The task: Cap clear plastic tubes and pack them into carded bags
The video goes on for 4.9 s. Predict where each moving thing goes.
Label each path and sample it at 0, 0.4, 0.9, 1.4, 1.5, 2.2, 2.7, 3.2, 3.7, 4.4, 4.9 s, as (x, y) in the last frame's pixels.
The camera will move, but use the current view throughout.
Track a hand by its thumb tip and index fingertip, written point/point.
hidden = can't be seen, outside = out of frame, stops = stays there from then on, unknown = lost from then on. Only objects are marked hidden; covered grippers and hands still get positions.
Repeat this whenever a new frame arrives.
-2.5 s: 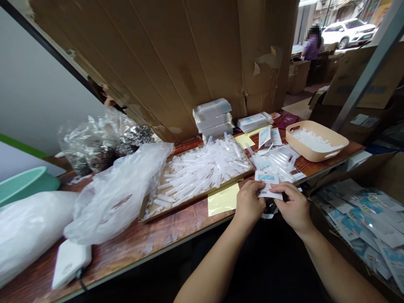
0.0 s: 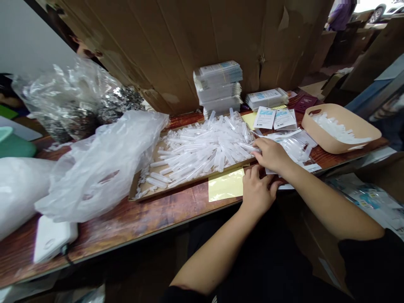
clear bag with blue-and-white card: (274, 166) (272, 167) (277, 164) (278, 164) (279, 165) (282, 167) (280, 167) (278, 168) (281, 165) (281, 162) (294, 140)
bunch of clear plastic tubes: (251, 148) (255, 145) (294, 186) (293, 193) (292, 190) (285, 185) hidden hidden hidden hidden hidden
left hand: (279, 181)/(275, 176) (277, 180)/(273, 176) (273, 180)/(272, 176) (275, 185)/(275, 182) (276, 187)/(276, 184) (279, 200)/(282, 188) (278, 183)/(276, 187) (271, 180)/(268, 172) (272, 178)/(279, 169) (269, 173)/(275, 170) (283, 176)/(275, 174)
right hand: (255, 151)/(253, 149) (259, 149)/(261, 145) (296, 191)/(299, 192) (296, 196)/(300, 204) (293, 192)/(296, 198) (290, 191)/(288, 176) (287, 179)/(280, 167) (288, 177)/(276, 172) (293, 173)/(286, 175) (290, 171)/(275, 161) (306, 138)/(300, 141)

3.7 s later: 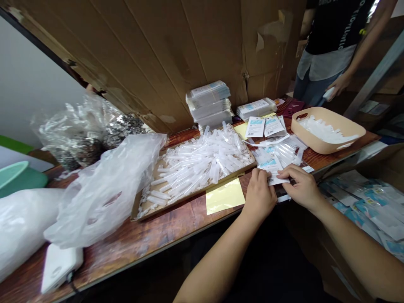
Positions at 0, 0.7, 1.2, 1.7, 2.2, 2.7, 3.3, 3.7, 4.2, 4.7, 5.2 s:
clear bag with blue-and-white card: (272, 171) (272, 169) (279, 147) (258, 128) stops
bunch of clear plastic tubes: hidden hidden hidden hidden hidden hidden hidden hidden (238, 159) (282, 185) (278, 177)
left hand: (267, 184)/(272, 175) (264, 180)/(268, 177) (274, 182)/(267, 181) (283, 188)/(281, 187) (277, 185)/(274, 180) (276, 185)/(271, 180) (276, 184)/(270, 176) (277, 184)/(271, 175) (275, 185)/(269, 178) (274, 185)/(269, 172) (274, 184)/(267, 174)
right hand: (285, 178)/(279, 180) (284, 176)/(268, 168) (288, 144)/(286, 147) (255, 129)/(258, 122) (264, 132)/(268, 132) (291, 179)/(287, 177) (280, 179)/(274, 173) (272, 167)/(275, 163) (244, 162)/(239, 159) (290, 191)/(285, 187) (278, 182)/(278, 179)

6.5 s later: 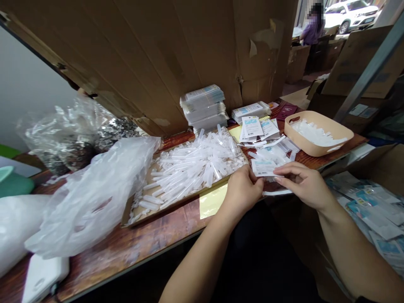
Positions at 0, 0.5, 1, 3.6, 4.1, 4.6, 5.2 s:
clear bag with blue-and-white card: (265, 168) (264, 185) (265, 191) hidden hidden (262, 182) (255, 190)
clear plastic tube: hidden hidden hidden hidden hidden (320, 212) (284, 149)
left hand: (261, 178)/(255, 180) (263, 198)/(258, 178) (263, 205)/(259, 182) unknown
right hand: (274, 175)/(273, 172) (273, 198)/(271, 196) (273, 206)/(268, 194) unknown

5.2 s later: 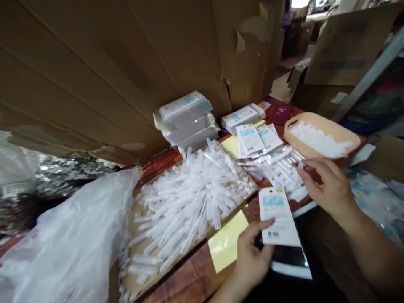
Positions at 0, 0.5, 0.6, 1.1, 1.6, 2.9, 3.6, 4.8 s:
clear bag with blue-and-white card: (280, 226) (282, 189) (281, 189) (273, 195) (276, 202) (231, 135) stops
bunch of clear plastic tubes: hidden hidden hidden hidden hidden (254, 169) (241, 197) (267, 192)
left hand: (277, 240)/(274, 224) (286, 228)/(283, 211) (289, 229)/(288, 214) (281, 231)/(278, 212) (289, 232)/(284, 225) (229, 223)/(230, 217) (218, 197)/(214, 203) (234, 210)/(232, 213)
right hand: (300, 172)/(299, 164) (302, 240)/(291, 207) (298, 231)/(286, 207) (300, 225)/(284, 220) (309, 232)/(305, 241) (261, 172)/(255, 171) (239, 201)/(233, 198) (275, 193)/(279, 184)

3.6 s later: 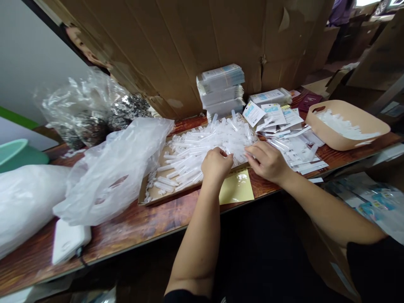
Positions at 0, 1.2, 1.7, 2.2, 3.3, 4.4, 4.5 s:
bunch of clear plastic tubes: (250, 154) (273, 155) (353, 169) (318, 176) (317, 168) (301, 172) (302, 171)
left hand: (230, 154)/(226, 158) (241, 161)/(239, 164) (302, 176)/(297, 174) (289, 170)/(291, 167) (292, 172)/(293, 165) (301, 182)/(294, 166) (300, 179)/(294, 164)
right hand: (247, 155)/(243, 154) (280, 155)/(285, 151) (366, 173)/(372, 167) (331, 178)/(329, 173) (324, 170)/(330, 169) (302, 172)/(295, 160) (302, 170)/(295, 158)

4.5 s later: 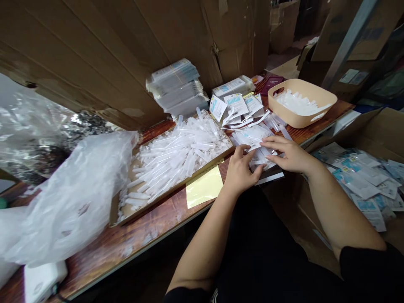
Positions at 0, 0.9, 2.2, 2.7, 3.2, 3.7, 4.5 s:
clear bag with blue-and-white card: (255, 145) (245, 153) (223, 191) (214, 198) (166, 213) (222, 98) (216, 103)
left hand: (264, 165)/(258, 151) (243, 170)/(243, 171) (231, 199)/(236, 188) (228, 207)/(232, 182) (200, 204)/(205, 204) (179, 194)/(171, 187) (263, 173)/(263, 168)
right hand: (266, 156)/(258, 145) (256, 160)/(254, 159) (247, 192)/(235, 184) (244, 194)/(232, 191) (215, 201)/(202, 209) (238, 91)/(234, 90) (227, 116)/(226, 117)

